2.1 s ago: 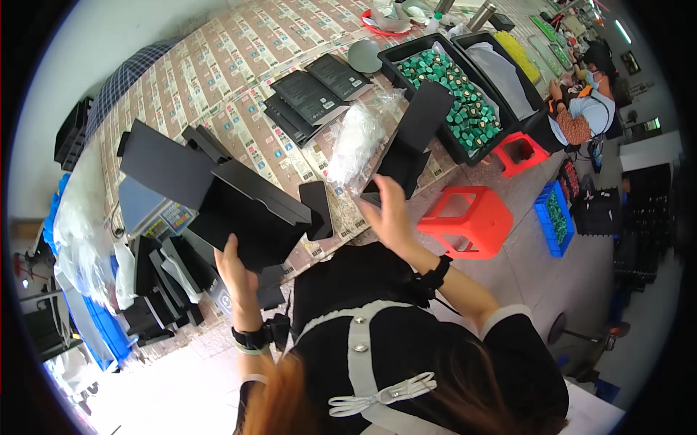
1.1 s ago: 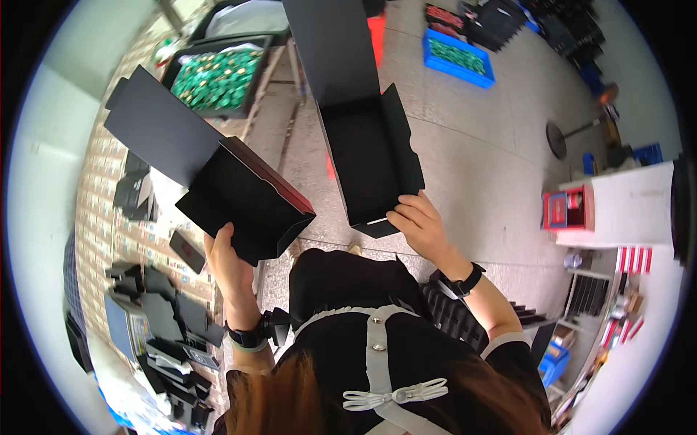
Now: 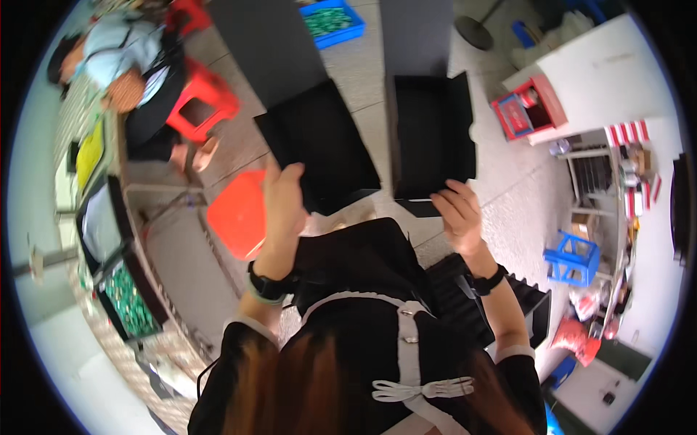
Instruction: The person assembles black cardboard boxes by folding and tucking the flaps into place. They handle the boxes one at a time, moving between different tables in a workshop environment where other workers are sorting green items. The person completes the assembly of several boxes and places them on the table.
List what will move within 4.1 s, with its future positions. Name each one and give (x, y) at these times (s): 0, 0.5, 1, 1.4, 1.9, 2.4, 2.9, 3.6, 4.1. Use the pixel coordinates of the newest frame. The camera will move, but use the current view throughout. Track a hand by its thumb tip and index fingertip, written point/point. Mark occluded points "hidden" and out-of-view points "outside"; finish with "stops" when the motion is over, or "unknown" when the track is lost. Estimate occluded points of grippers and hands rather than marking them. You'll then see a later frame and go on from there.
black cardboard box: (318, 147) (406, 21) outside outside outside outside outside outside outside
black cardboard box: (432, 136) (482, 25) outside outside outside outside outside outside outside
left hand: (296, 162)/(293, 140) (396, 22)/(390, 13) outside outside outside outside outside outside outside
right hand: (442, 209)/(434, 196) (495, 72)/(490, 61) (496, 7)/outside outside outside outside outside outside outside

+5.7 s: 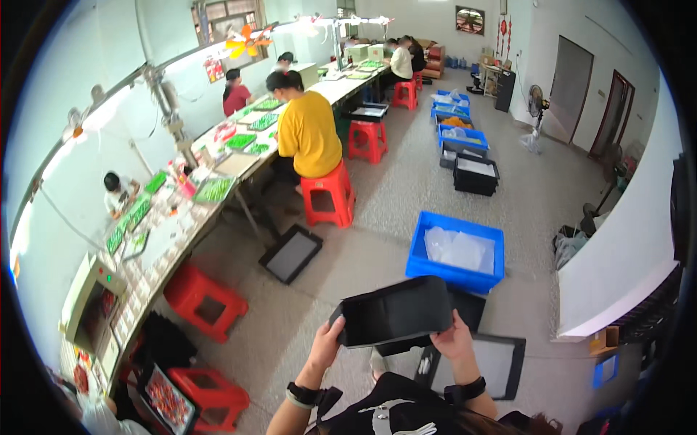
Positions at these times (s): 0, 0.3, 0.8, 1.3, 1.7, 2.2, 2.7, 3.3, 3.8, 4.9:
black cardboard box: (390, 313) (363, 224) (389, 135) (391, 95) (410, 88) (406, 68) (379, 60) (365, 57) (358, 53) (362, 61)
black cardboard box: (419, 339) (408, 176) (408, 159) (406, 105) (416, 90) (415, 70) (399, 67) (385, 57) (361, 66) (350, 69)
left hand: (336, 328)/(345, 325) (334, 253)/(343, 258) (367, 133)/(360, 135) (375, 95)/(373, 99) (387, 84)/(387, 86) (408, 70)/(410, 72) (385, 64)/(386, 65) (371, 60)/(370, 61) (368, 53)/(365, 56) (357, 62)/(358, 65)
right hand: (459, 313)/(445, 311) (439, 198)/(429, 197) (436, 151)/(429, 153) (427, 103)/(422, 104) (433, 87)/(429, 89) (421, 71)/(419, 72) (406, 68)/(404, 69) (388, 60)/(386, 60) (366, 69)/(365, 68) (359, 63)/(357, 66)

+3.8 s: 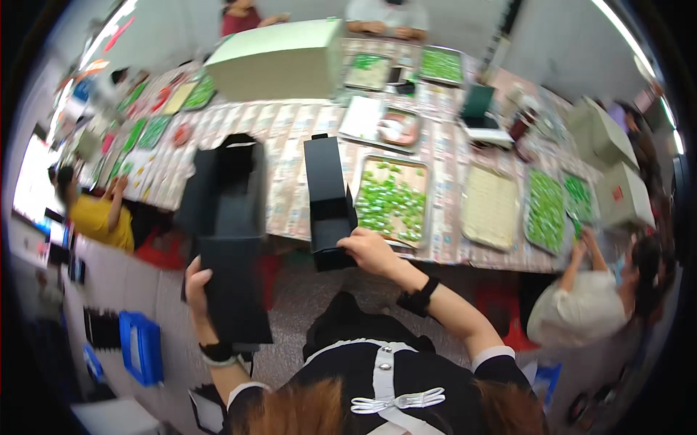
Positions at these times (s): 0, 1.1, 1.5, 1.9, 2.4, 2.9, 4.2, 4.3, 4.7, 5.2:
black cardboard box: (227, 194) (393, 216) (399, 213) (413, 225) (419, 234) (423, 237) (433, 228) (444, 227) (439, 190) (387, 160)
black cardboard box: (331, 223) (312, 175) stops
flat black cardboard lid flap: hidden hidden hidden hidden hidden hidden (341, 218) (345, 223) (342, 165) (323, 158)
left hand: (213, 265)/(230, 242) (344, 196)/(345, 205) (368, 208)/(353, 204) (361, 207)/(356, 208) (365, 220)/(358, 217) (367, 234)/(356, 227) (343, 231)/(361, 220) (330, 221)/(342, 210) (347, 160)/(340, 132) (372, 152)/(366, 146)
right hand: (353, 251)/(345, 244) (378, 200)/(370, 196) (387, 187)/(369, 192) (381, 207)/(374, 213) (381, 218)/(375, 222) (380, 214)/(373, 221) (412, 190)/(405, 201) (428, 186)/(418, 194) (442, 151)/(431, 156) (393, 156)/(417, 142)

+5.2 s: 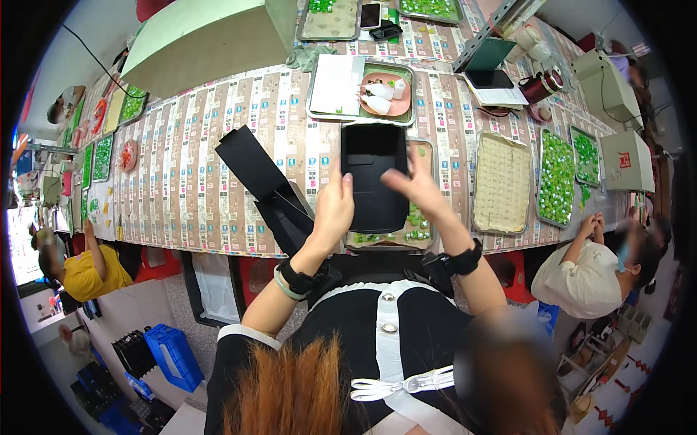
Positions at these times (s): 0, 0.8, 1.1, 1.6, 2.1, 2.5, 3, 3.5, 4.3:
black cardboard box: (375, 177) (375, 175) (369, 163) (382, 154) (391, 207) (381, 215) (408, 166) (378, 142) (421, 71)
left hand: (352, 175)/(341, 159) (348, 166)/(336, 148) (354, 156)/(335, 141) (369, 145)/(337, 120) (347, 188)/(346, 177) (343, 186)/(341, 175) (397, 181)/(383, 167) (358, 132)/(337, 113) (391, 61)/(379, 46)
right hand: (383, 176)/(409, 134) (396, 156)/(400, 145) (380, 162)/(395, 140) (397, 157)/(412, 121) (414, 181)/(408, 183) (387, 185)/(394, 178) (420, 143)/(425, 132) (407, 136)/(422, 117) (430, 113)/(430, 111)

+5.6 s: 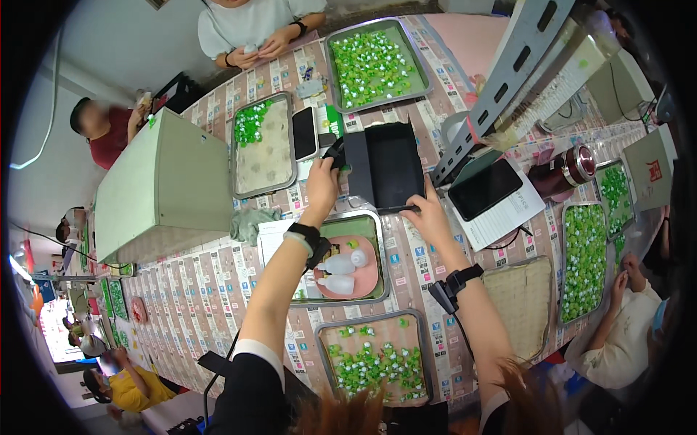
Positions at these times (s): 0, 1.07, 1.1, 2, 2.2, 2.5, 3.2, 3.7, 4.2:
black cardboard box: (387, 165) (374, 156) (375, 156) (378, 153) (378, 158) (374, 155) (370, 147) (380, 149) (371, 148)
smartphone with a white rim: (305, 133) (305, 133) (305, 133) (305, 133) (305, 133) (305, 133) (304, 126) (361, 106) (385, 143)
small black wallet-like case: (335, 153) (376, 176) (376, 176) (376, 176) (376, 176) (376, 176) (376, 176) hidden hidden
small black clip-like item: hidden (330, 140) (330, 140) (320, 126) (359, 124) (383, 151) (383, 151) (383, 151) hidden
left hand: (335, 169)/(332, 161) (328, 144)/(331, 131) (328, 145)/(331, 132) (309, 122)/(313, 118) (374, 128)/(359, 117) (332, 144)/(324, 135) (324, 149)/(304, 133) (348, 141)/(340, 130) (402, 161)/(396, 146)
right hand: (404, 212)/(410, 204) (403, 209)/(411, 199) (404, 209)/(411, 199) (401, 204)/(409, 193) (400, 203)/(407, 193) (402, 201)/(410, 192) (393, 203)/(402, 183) (395, 202)/(404, 186) (400, 195)/(407, 168)

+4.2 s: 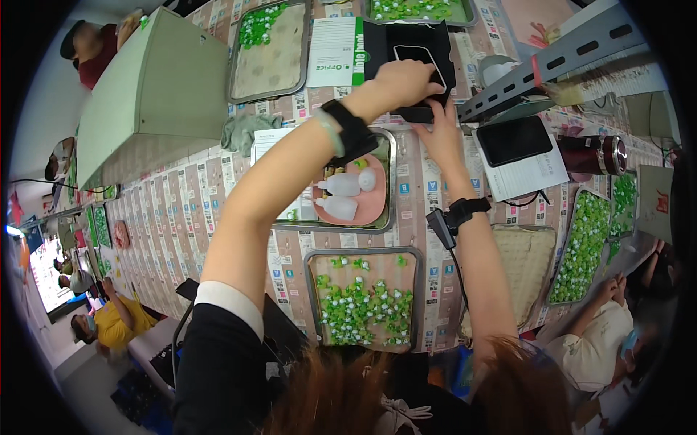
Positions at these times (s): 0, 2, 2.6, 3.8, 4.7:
black cardboard box: (412, 63) (331, 231) stops
black cardboard box: (281, 324) (261, 351) (248, 378) outside outside
flat black cardboard lid flap: hidden (264, 352) (243, 308) stops
smartphone with a white rim: (419, 65) (335, 234) stops
left hand: (433, 89)/(428, 73) (259, 330)/(250, 320) (241, 366)/(240, 357) (255, 401)/(252, 390) (265, 395)/(266, 389)
right hand: (421, 125)/(435, 99) (289, 356)/(289, 342) (265, 340)/(270, 327) (250, 408)/(248, 388) (279, 419)/(284, 393)

